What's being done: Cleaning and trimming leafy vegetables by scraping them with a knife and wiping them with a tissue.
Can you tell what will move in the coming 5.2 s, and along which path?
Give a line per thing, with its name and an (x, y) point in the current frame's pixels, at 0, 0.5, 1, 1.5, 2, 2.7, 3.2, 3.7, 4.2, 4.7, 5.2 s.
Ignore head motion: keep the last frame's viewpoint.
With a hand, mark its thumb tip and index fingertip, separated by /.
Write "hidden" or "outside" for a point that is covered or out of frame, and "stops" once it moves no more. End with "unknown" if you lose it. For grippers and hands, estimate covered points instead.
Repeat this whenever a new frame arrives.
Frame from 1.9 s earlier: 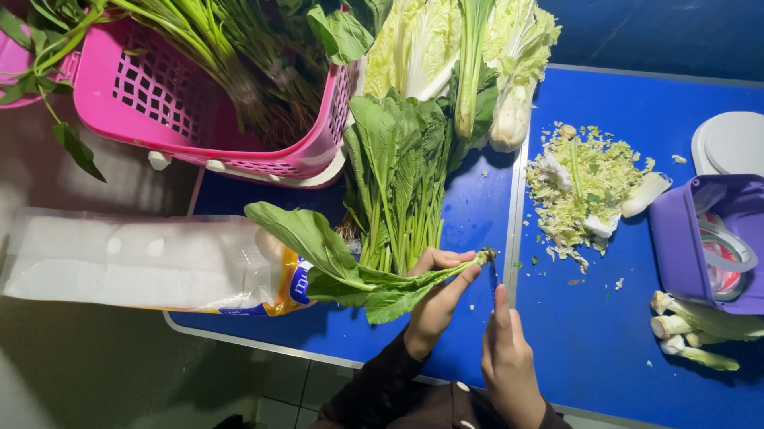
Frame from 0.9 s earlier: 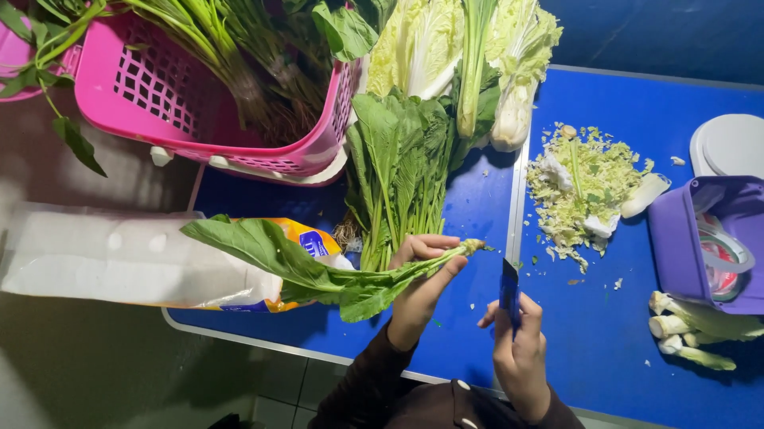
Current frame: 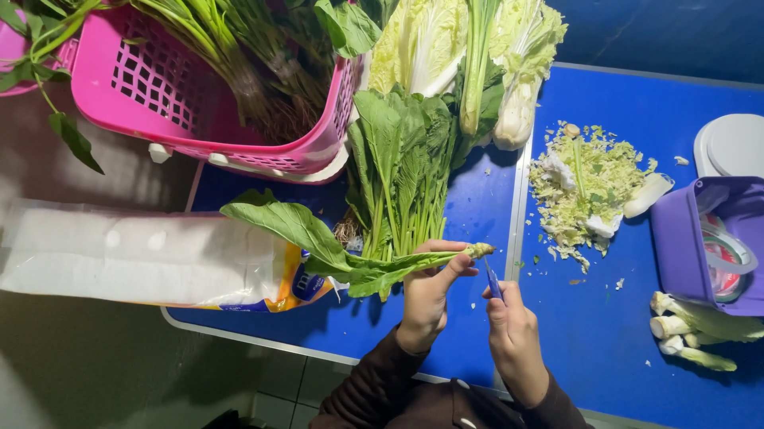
green leafy vegetable stalk: (352, 262) (359, 275) (356, 266) (342, 264) (348, 268) (369, 234) (370, 237) (385, 237) (483, 188) (492, 192) (492, 227)
blue utility knife: (493, 284) (497, 278) (493, 284) (492, 290) (499, 277) (503, 248) (479, 217) (611, 193) (537, 274) (542, 263) (541, 246)
left hand: (466, 255)/(465, 251) (471, 262)/(471, 254) (463, 256)/(462, 250) (458, 252)/(457, 246) (472, 264)/(472, 261) (479, 282)/(452, 257) (480, 293)/(457, 273) (486, 298)/(466, 277) (491, 304)/(479, 268) (480, 308)/(491, 275) (465, 341)/(491, 309)
right hand: (496, 298)/(483, 298) (499, 291)/(485, 294) (495, 300)/(490, 305) (495, 307)/(482, 304) (499, 288)/(486, 289) (491, 259)/(514, 232) (477, 233)/(489, 224) (598, 199)/(615, 177) (538, 285)/(517, 263) (536, 264)/(527, 229) (531, 249)/(518, 214)

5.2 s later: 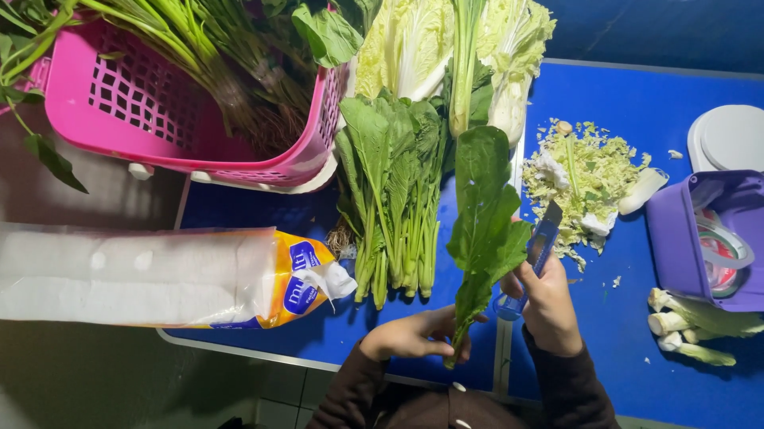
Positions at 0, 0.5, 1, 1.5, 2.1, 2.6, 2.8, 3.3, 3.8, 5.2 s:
green leafy vegetable stalk: (483, 236) (448, 244) (431, 238) (433, 242) (499, 262) (479, 266) (481, 266) (472, 269) (435, 259) (441, 248)
blue utility knife: (534, 256) (531, 261) (527, 261) (523, 260) (548, 257) (544, 251) (544, 252) (557, 244) (508, 268) (505, 269)
left hand: (461, 353)/(486, 319) (445, 294)/(431, 248) (433, 249)/(450, 251) (471, 274)/(466, 250) (466, 296)/(470, 251) (457, 270)/(467, 292) (455, 273)/(465, 289) (442, 266)/(449, 282) (430, 247)/(449, 248) (458, 260)/(433, 230)
right hand: (523, 261)/(510, 223) (504, 263)/(502, 239) (501, 261)/(501, 239) (499, 260)/(507, 228) (515, 255)/(529, 234) (522, 250)/(529, 230) (523, 252)/(529, 235) (539, 246)/(535, 224) (487, 283)/(502, 244) (480, 268)/(487, 241)

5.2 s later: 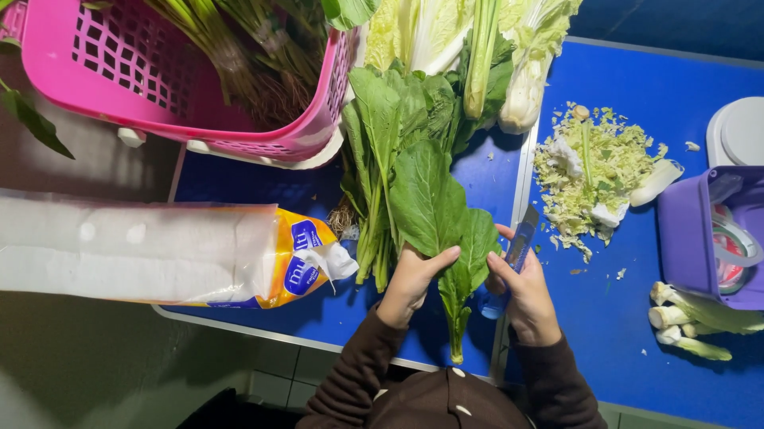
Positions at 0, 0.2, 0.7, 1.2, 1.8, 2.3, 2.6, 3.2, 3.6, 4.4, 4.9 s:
green leafy vegetable stalk: (449, 232) (451, 232) (452, 226) (462, 227) (482, 217) (484, 208) (485, 208) (486, 211) (471, 212) (467, 202) (465, 208)
blue utility knife: (514, 256) (516, 254) (498, 259) (512, 255) (526, 251) (520, 251) (520, 253) (521, 258) (523, 258) (521, 279) (521, 279)
left hand: (466, 245)/(441, 213) (466, 251)/(439, 220) (466, 224)/(442, 202) (477, 261)/(465, 238) (494, 281)/(486, 274) (478, 264)/(475, 265) (478, 264)/(475, 266) (482, 266)/(478, 267) (462, 267)/(458, 268) (456, 275)/(443, 271) (460, 266)/(449, 275)
right hand: (488, 255)/(497, 227) (492, 252)/(497, 227) (470, 265)/(489, 238) (477, 250)/(495, 244) (498, 245)/(512, 248) (493, 251)/(503, 250) (492, 249)/(505, 247) (495, 252)/(507, 247) (516, 263)/(523, 235) (435, 290)/(431, 272) (325, 319)/(321, 283)

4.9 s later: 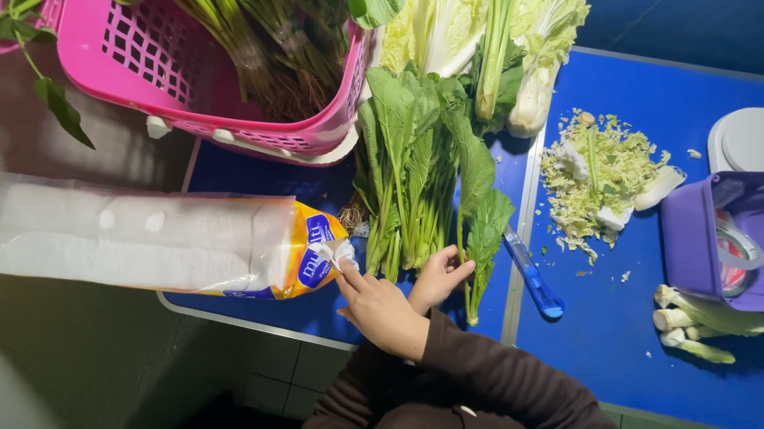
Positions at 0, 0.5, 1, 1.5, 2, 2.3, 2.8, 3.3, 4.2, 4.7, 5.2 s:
green leafy vegetable stalk: (480, 205) (482, 202) (483, 203) (484, 202) (485, 196) (489, 206) (483, 203) (501, 216) (493, 212) (493, 212) (498, 217)
white tissue sheet: (338, 254) (356, 272) (399, 350) (523, 307) (489, 274) (514, 261) (499, 288) (525, 261) (529, 258) (525, 258) (539, 252)
left hand: (474, 261)/(463, 270) (473, 263)/(469, 265) (476, 261)/(468, 267) (476, 262)/(465, 269) (489, 267)/(488, 262) (487, 264)/(484, 262) (476, 259)/(472, 259) (483, 268)/(478, 267) (480, 262)/(466, 268) stops
right hand: (341, 311)/(337, 275) (395, 330)/(379, 308) (503, 419)/outside (614, 255)/(618, 285) (490, 280)/(487, 262) (515, 263)/(513, 260) (520, 281)/(505, 267) (550, 253)/(553, 245) (541, 263)/(537, 261) (540, 255)/(526, 264) (564, 258)/(549, 254)

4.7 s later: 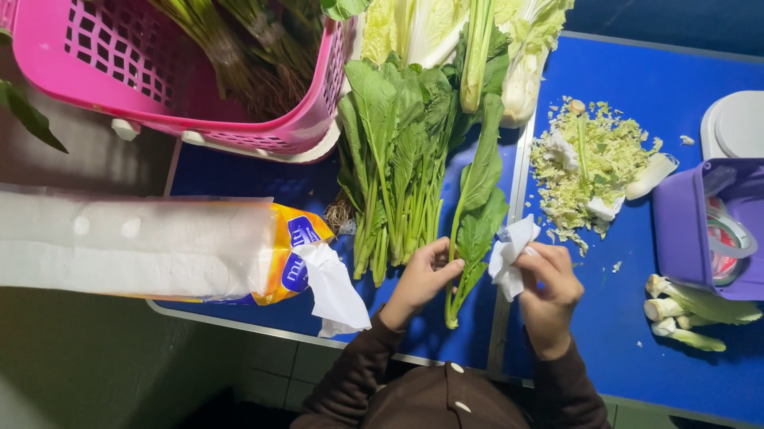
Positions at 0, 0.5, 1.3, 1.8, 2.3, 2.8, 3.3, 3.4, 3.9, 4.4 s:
green leafy vegetable stalk: (479, 209) (483, 214) (490, 214) (472, 212) (464, 208) (460, 203) (466, 203) (467, 202) (469, 196) (462, 195)
white tissue sheet: (512, 255) (527, 247) (523, 242) (495, 255) (497, 261) (504, 281) (497, 288) (483, 302) (491, 299) (491, 291)
left hand: (464, 263)/(459, 264) (461, 263)/(455, 265) (466, 266)/(458, 270) (460, 259)/(458, 257) (455, 251)/(452, 252) (470, 275)/(458, 224) (467, 269)/(459, 226) (470, 271)/(461, 229) (474, 265)/(461, 218) (469, 262)/(455, 215)
right hand: (525, 254)/(510, 264) (550, 255)/(535, 252) (527, 249)/(518, 252) (495, 268)/(490, 267) (499, 272)/(496, 271) (504, 292)/(506, 283) (500, 293)/(496, 295) (479, 306)/(484, 307) (491, 301)/(488, 305) (500, 292)/(493, 297)

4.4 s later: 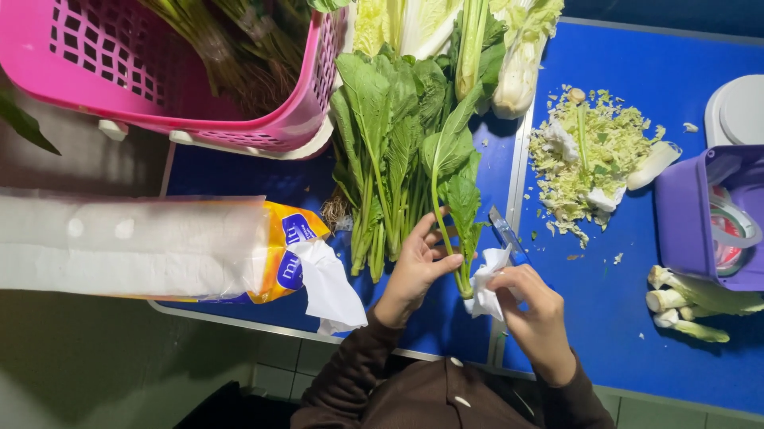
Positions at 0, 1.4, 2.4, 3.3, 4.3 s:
green leafy vegetable stalk: (457, 187) (452, 187) (463, 187) (453, 184) (474, 189)
white tissue sheet: (487, 285) (489, 275) (483, 285) (472, 296) (486, 278)
left hand: (465, 256)/(451, 208) (456, 253)/(444, 203) (465, 258)/(449, 210) (449, 241)/(460, 226) (467, 259)/(467, 228)
right hand: (496, 285)/(489, 291) (499, 281)/(488, 277) (487, 285)/(480, 290) (467, 298)/(473, 298) (492, 283)/(486, 283)

